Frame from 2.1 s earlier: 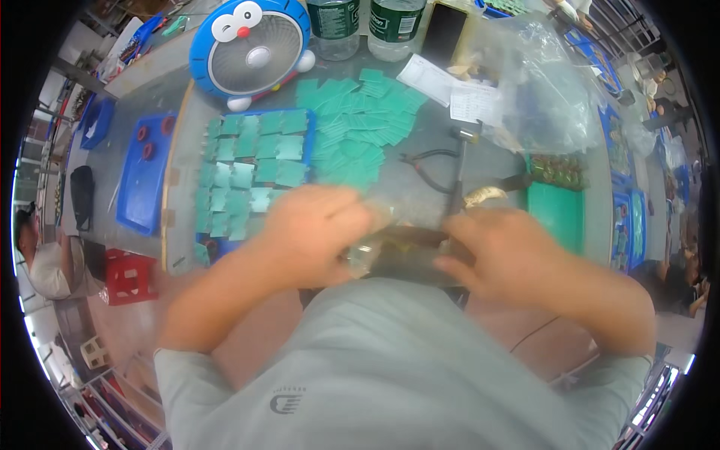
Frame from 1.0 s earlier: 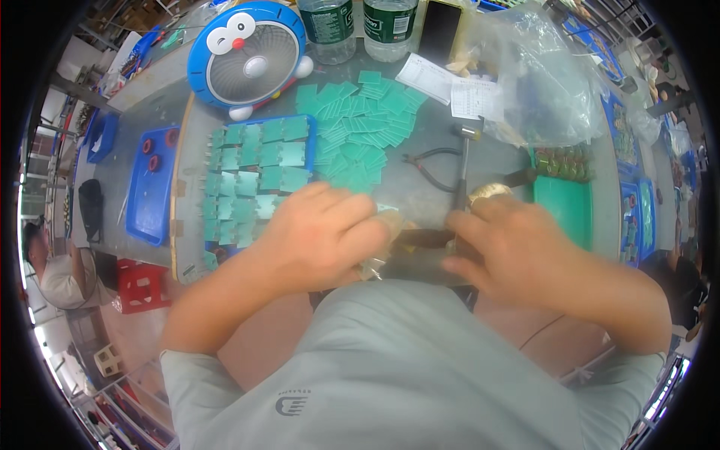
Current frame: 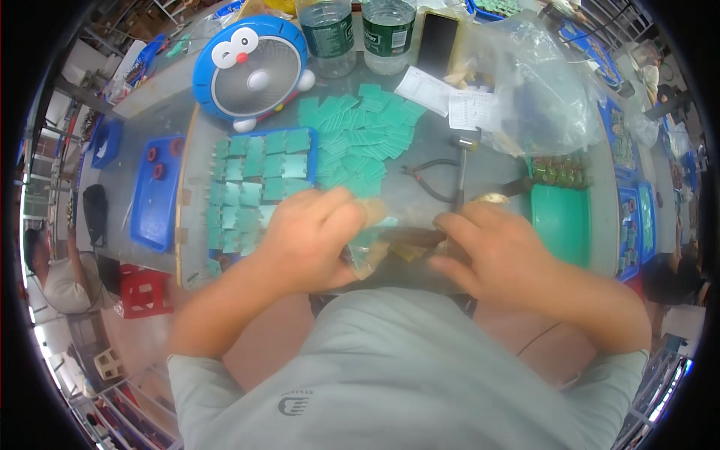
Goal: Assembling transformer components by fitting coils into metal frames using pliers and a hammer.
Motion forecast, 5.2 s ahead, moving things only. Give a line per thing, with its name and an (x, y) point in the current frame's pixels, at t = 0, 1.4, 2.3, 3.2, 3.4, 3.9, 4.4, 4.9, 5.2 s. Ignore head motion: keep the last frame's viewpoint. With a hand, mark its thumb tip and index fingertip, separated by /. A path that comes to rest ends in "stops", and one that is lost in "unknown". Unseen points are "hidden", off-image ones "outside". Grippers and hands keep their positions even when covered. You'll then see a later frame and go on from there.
copper coil assembly with green base plate: (366, 242) (362, 231) (369, 198) (371, 211) (420, 221) (422, 233) (421, 247) (413, 249) (410, 259)
dark flat-nose pliers: (425, 237) (411, 236) (438, 231) (449, 222) (477, 226) (464, 220) (463, 229) (458, 235) (458, 248)
left hand: (374, 241)/(377, 214) (390, 263)/(372, 211) (369, 211)/(363, 174) (388, 222)/(364, 174) (420, 245)/(411, 196) (427, 262)/(431, 216) (449, 262)/(444, 240) (442, 260)/(434, 245) (433, 272)/(432, 261)
right hand: (442, 262)/(449, 231) (426, 256)/(430, 218) (431, 266)/(428, 231) (444, 251)/(452, 221) (474, 253)/(495, 210) (472, 245)/(479, 198) (476, 249)/(479, 215) (482, 254)/(484, 230) (478, 267)/(482, 241)

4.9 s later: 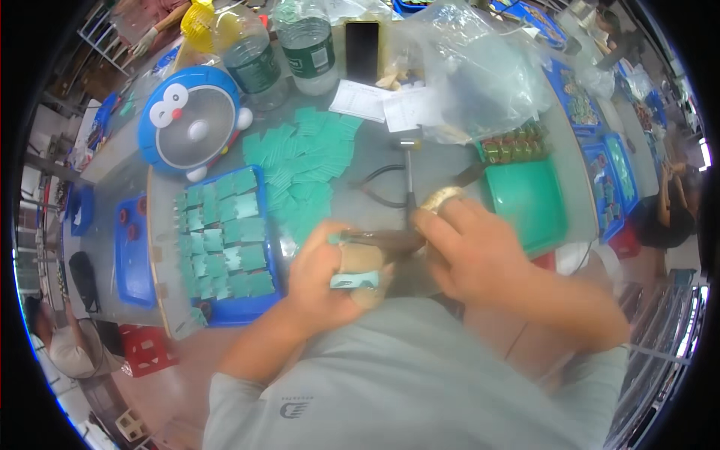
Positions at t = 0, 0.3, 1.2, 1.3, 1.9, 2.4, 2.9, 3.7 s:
copper coil assembly with green base plate: (356, 265) (355, 276) (369, 230) (357, 219) (358, 240) (352, 236) (336, 238) (342, 227)
dark flat-nose pliers: (402, 241) (406, 253) (416, 203) (411, 198) (404, 216) (410, 216) (398, 221) (401, 204)
left hand: (389, 269)/(372, 258) (383, 283)/(376, 274) (357, 246)/(365, 179) (365, 244)/(375, 188) (388, 264)/(360, 214) (387, 261)/(371, 231) (375, 267)/(361, 243) (379, 243)/(363, 222)
right hand: (433, 253)/(426, 230) (433, 267)/(427, 241) (395, 238)/(380, 217) (390, 237)/(381, 218) (422, 242)/(421, 193) (434, 239)/(424, 183) (433, 227)/(422, 179) (434, 217)/(411, 172)

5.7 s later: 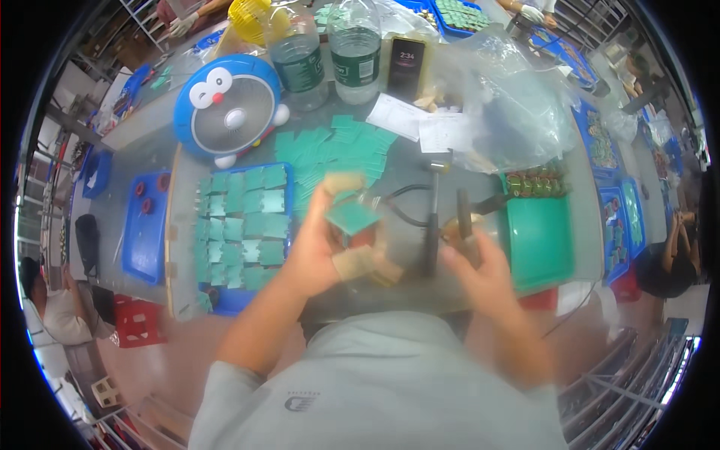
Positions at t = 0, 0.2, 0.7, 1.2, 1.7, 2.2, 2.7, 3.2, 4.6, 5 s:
copper coil assembly with green base plate: (353, 223) (344, 205) (364, 200) (374, 228) (375, 234) (374, 258) (378, 265) (378, 261) stops
dark flat-nose pliers: (465, 225) (458, 247) (452, 241) (418, 211) (424, 233) (424, 244) (429, 242) (432, 243) (413, 251) (410, 255)
left hand: (379, 262)/(363, 186) (354, 242)/(348, 155) (364, 207)/(361, 153) (380, 254)/(377, 183) (405, 269)/(365, 189) (405, 279)/(390, 261) (406, 280)/(399, 268) (403, 276)/(398, 267) (394, 268)/(379, 269) (390, 272)/(381, 272)
right hand: (440, 256)/(443, 234) (439, 272)/(440, 255) (422, 266)/(427, 249) (401, 230)/(392, 214) (428, 260)/(437, 214) (448, 258)/(448, 231) (449, 254)/(439, 217) (463, 258)/(461, 233) (438, 273)/(441, 248) (420, 280)/(422, 255)

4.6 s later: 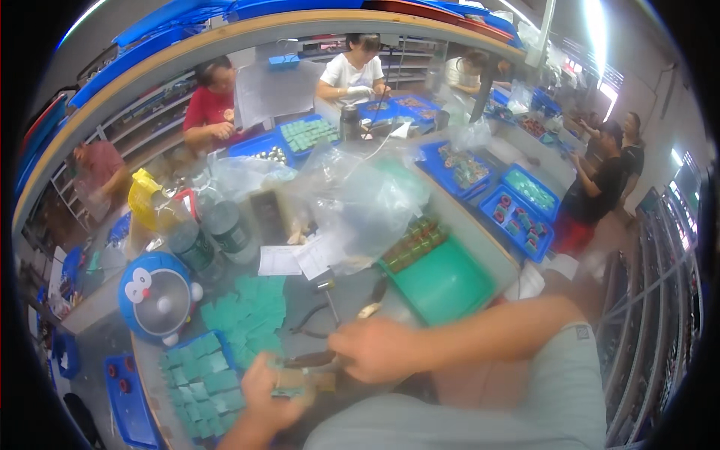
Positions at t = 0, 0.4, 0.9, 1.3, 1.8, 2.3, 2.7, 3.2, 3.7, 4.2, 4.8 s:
copper coil assembly with green base plate: (290, 380) (292, 377) (270, 353) (244, 336) (256, 341) (257, 349) (277, 364) (298, 375) (299, 375) (302, 376) (296, 356)
dark flat-nose pliers: (321, 359) (324, 362) (346, 337) (358, 349) (362, 348) (354, 352) (336, 355) (336, 364) (338, 363) (339, 364) (332, 345)
left hand: (307, 375)/(293, 379) (310, 379)/(300, 382) (292, 370)/(266, 328) (249, 355)/(240, 300) (263, 343)/(254, 320) (229, 334)/(253, 324) (279, 362)/(272, 340) (314, 380)/(306, 359) (319, 382)/(310, 359) (323, 383)/(313, 361) (315, 357)/(305, 339)
right hand: (349, 365)/(340, 347) (341, 375)/(334, 357) (345, 360)/(341, 338) (352, 373)/(349, 359) (354, 371)/(352, 357) (349, 376)/(348, 360) (343, 374)/(335, 346) (355, 372)/(341, 350) (359, 366)/(347, 350) (364, 369)/(355, 353) (360, 349)/(351, 333)

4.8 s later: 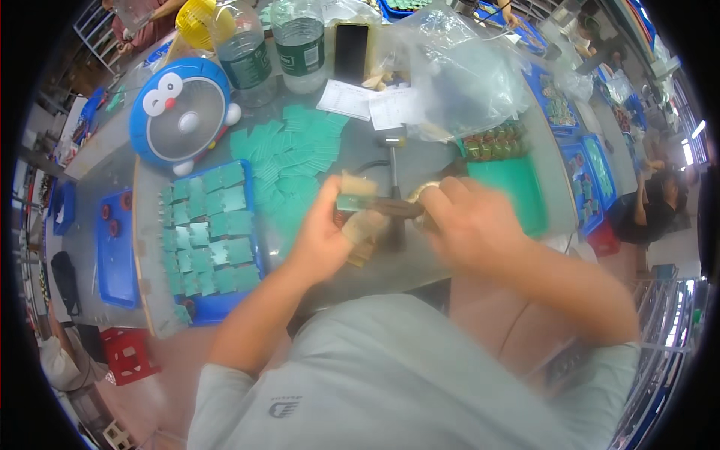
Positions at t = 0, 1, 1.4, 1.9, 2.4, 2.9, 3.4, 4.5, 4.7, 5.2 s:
copper coil assembly with green base plate: (353, 209) (329, 168) (332, 161) (370, 177) (378, 202) (383, 191) (362, 216) (314, 243) (306, 247) (360, 248)
dark flat-nose pliers: (403, 209) (438, 240) (427, 214) (418, 182) (421, 215) (429, 191) (410, 212) (386, 244) (366, 249) (434, 230)
left hand: (383, 218)/(370, 191) (339, 191)/(323, 128) (333, 191)/(321, 117) (364, 202)/(346, 132) (351, 200)/(355, 158) (363, 209)/(357, 164) (366, 243)/(353, 202) (326, 262)/(316, 230) (318, 264)/(307, 232) (368, 268)/(362, 232)
right hand: (434, 227)/(435, 203) (418, 249)/(422, 246) (403, 229)/(405, 214) (373, 204)/(381, 159) (366, 235)/(399, 169) (386, 213)/(396, 170) (371, 244)/(377, 201) (376, 266)/(384, 232) (370, 261)/(368, 234) (412, 240)/(415, 220)

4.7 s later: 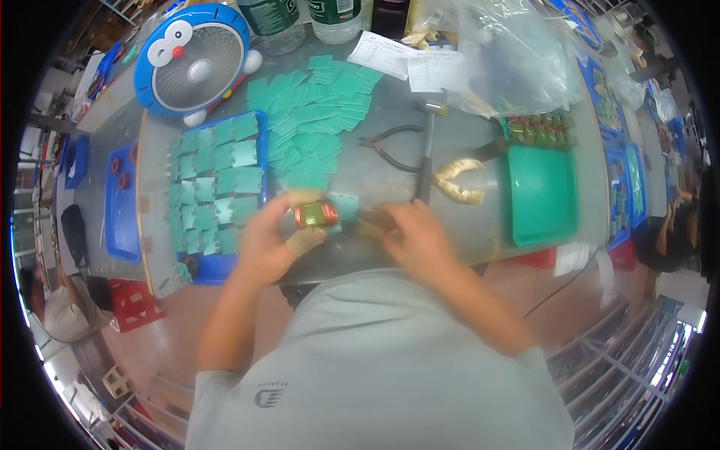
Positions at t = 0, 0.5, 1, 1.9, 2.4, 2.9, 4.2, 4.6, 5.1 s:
copper coil assembly with green base plate: (314, 215) (375, 221) (376, 223) (372, 222) (366, 222) (377, 209) (370, 215) stops
dark flat-nose pliers: (381, 222) (459, 212) (435, 228) (420, 168) (448, 166) (491, 256) hidden hidden hidden
small hammer with black grip: (428, 162) (428, 162) (428, 162) (428, 162) (445, 179) (471, 228) (416, 253) (421, 237) (437, 234)
left hand: (325, 235)/(317, 198) (381, 243)/(379, 203) (382, 246)/(370, 189) (384, 250)/(378, 195) (378, 243)/(377, 214) (390, 233)/(387, 190) (386, 235)/(382, 204) (387, 231)/(384, 204) (384, 249)/(385, 192)
right hand: (384, 235)/(386, 205) (434, 219)/(440, 198) (416, 234)/(424, 210) (417, 179)/(429, 160) (436, 179)/(441, 146) (460, 271)/(466, 228) (442, 295)/(422, 256) (440, 280)/(424, 238) (433, 268)/(442, 224)

